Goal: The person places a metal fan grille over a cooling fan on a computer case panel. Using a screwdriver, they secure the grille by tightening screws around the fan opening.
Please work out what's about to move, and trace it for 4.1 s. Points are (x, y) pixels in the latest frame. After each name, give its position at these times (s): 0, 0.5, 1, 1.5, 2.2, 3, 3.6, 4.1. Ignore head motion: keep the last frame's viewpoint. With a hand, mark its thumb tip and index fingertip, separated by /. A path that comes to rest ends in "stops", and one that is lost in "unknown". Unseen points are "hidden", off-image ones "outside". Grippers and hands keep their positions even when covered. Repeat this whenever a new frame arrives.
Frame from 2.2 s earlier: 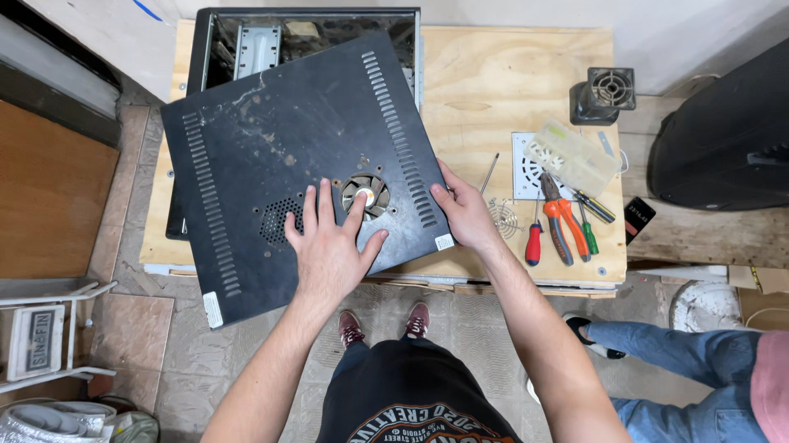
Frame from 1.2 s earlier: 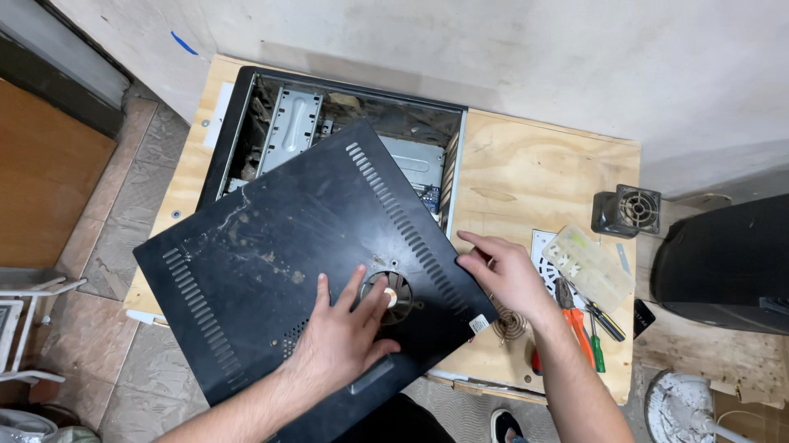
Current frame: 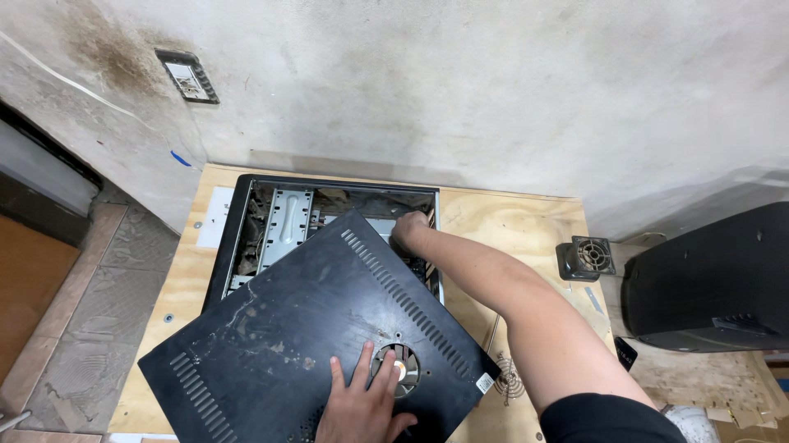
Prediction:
black computer case side panel: (316, 369) (317, 368) (321, 371) (323, 372) (345, 364) (355, 369) stops
right hand: (400, 239)/(401, 238) (409, 246)/(404, 234) (408, 241)/(407, 236) (490, 331)/(489, 323) (521, 387)/(517, 381) (504, 398)/(535, 352) (507, 397)/(530, 369) (508, 397)/(529, 370)

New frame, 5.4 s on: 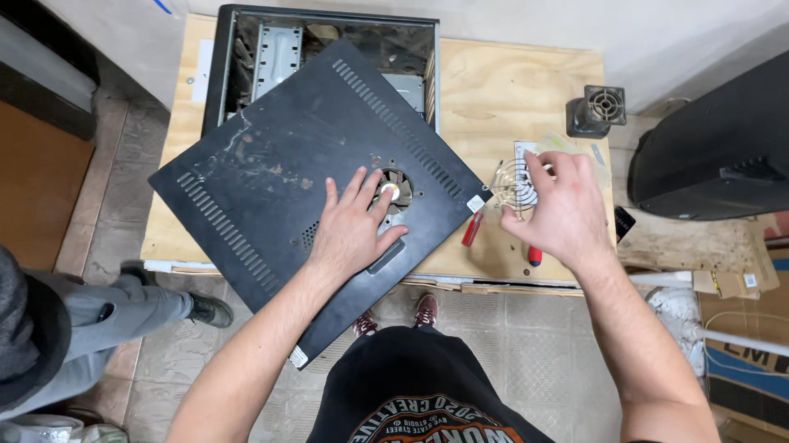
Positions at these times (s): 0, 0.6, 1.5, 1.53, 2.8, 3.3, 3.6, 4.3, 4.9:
round metal wire fan grille: (517, 187) (409, 196) (438, 188) (438, 188) (433, 185) (391, 195) stops
left hand: (407, 229)/(391, 191) (405, 232)/(384, 187) (402, 233)/(379, 190) (402, 234)/(379, 191) (417, 198)/(414, 193) (357, 195)/(355, 192) (344, 200)/(342, 197) (351, 207)/(348, 205) (379, 214)/(377, 209)
right hand: (509, 211)/(527, 156) (417, 224)/(406, 173) (441, 213)/(439, 169) (441, 213)/(439, 169) (431, 211)/(430, 166) (414, 218)/(397, 176) (406, 217)/(378, 184) (409, 213)/(375, 188) (418, 195)/(402, 167)

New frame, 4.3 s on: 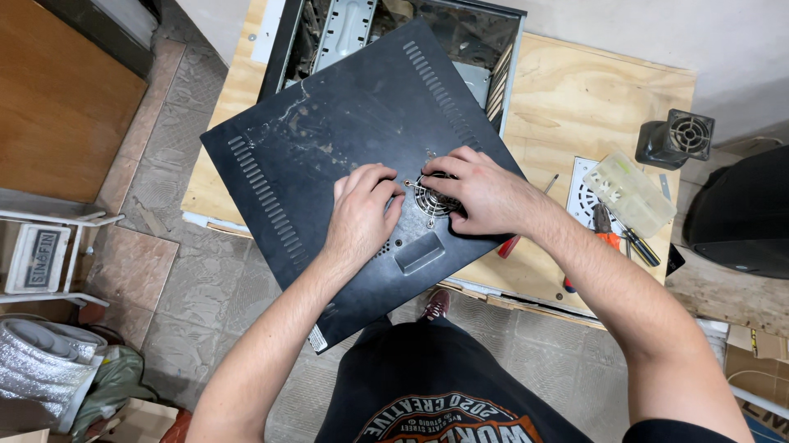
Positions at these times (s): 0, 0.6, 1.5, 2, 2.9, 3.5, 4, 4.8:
left hand: (399, 199)/(397, 196) (427, 212)/(426, 207) (445, 176)/(440, 170) (440, 211)/(436, 175) stops
right hand: (458, 216)/(428, 185) (472, 200)/(461, 168) (449, 172)/(444, 166) (451, 159)/(445, 157) (450, 161)/(454, 157) (437, 189)/(443, 182) (468, 187)/(463, 181) (471, 202)/(472, 195)

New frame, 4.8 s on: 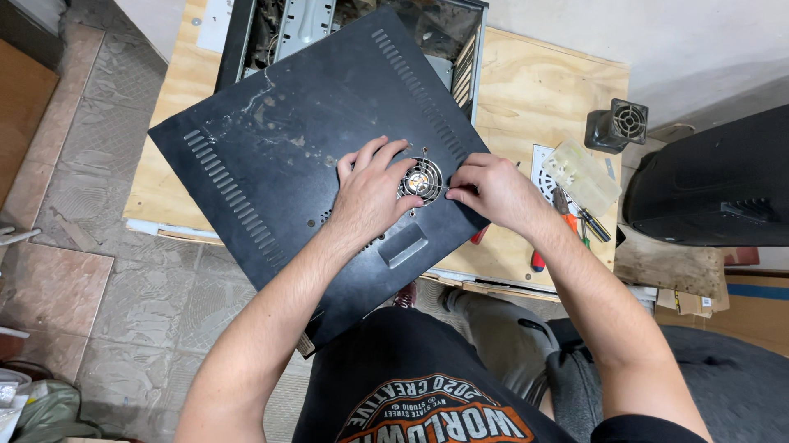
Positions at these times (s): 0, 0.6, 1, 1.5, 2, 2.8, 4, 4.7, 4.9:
left hand: (421, 205)/(412, 165) (422, 204)/(413, 165) (420, 206)/(412, 166) (412, 198)/(414, 167) (408, 198)/(413, 167) (407, 198)/(413, 167) (409, 199)/(412, 165) (411, 201)/(406, 161) (401, 198)/(392, 161)
right hand: (451, 192)/(451, 185) (454, 198)/(457, 179) (426, 188)/(426, 189) (427, 208)/(415, 202) (418, 212)/(408, 206) (414, 215)/(408, 203) (525, 201)/(526, 202) (544, 192)/(541, 185) (542, 166)/(538, 156)

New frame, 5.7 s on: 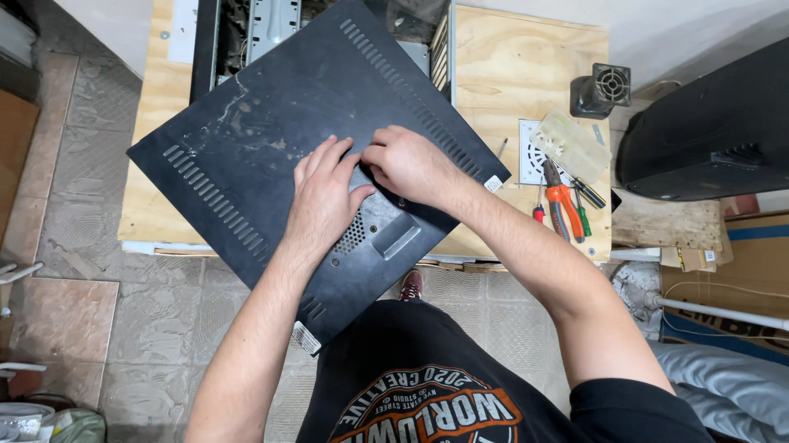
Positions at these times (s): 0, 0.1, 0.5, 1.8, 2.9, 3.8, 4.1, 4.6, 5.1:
screwdriver with translucent red handle: (503, 148) (503, 148) (503, 148) (503, 148) (526, 182) (506, 150) stops
left hand: (373, 192)/(358, 158) (372, 191)/(357, 158) (373, 190)/(357, 157) (405, 184)/(404, 152) (412, 191)/(410, 159) (415, 190)/(412, 159) unknown
right hand: (373, 170)/(374, 167) (372, 167)/(374, 165) (371, 166)/(375, 166) (523, 168)/(516, 161) (526, 191)/(534, 185) (530, 143)/(532, 126) (520, 142)/(523, 127) (520, 143)/(523, 130) (527, 140)/(529, 126)

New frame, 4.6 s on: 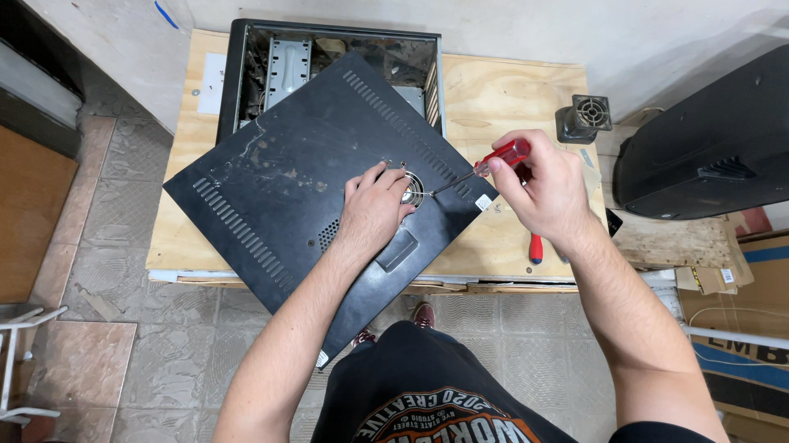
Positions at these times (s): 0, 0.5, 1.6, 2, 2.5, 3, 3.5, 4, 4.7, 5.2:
screwdriver with translucent red handle: (485, 167) (487, 165) (488, 163) (480, 150) (475, 151) (469, 155) (466, 160) (454, 186) (472, 166) (436, 126)
left hand: (412, 211)/(408, 183) (413, 210)/(414, 190) (433, 191)/(430, 193) (434, 188)/(439, 184) (449, 179)/(447, 179) (456, 175)/(453, 171) (446, 178)/(447, 171) (422, 243)/(405, 188) stops
right hand: (496, 156)/(497, 144) (502, 153)/(502, 141) (500, 155)/(500, 139) (482, 147)/(486, 132) (485, 138)/(464, 111) (477, 151)/(460, 122) (466, 158)/(474, 142) (471, 167)/(488, 164) (480, 167)/(494, 154) (471, 105)/(456, 121)

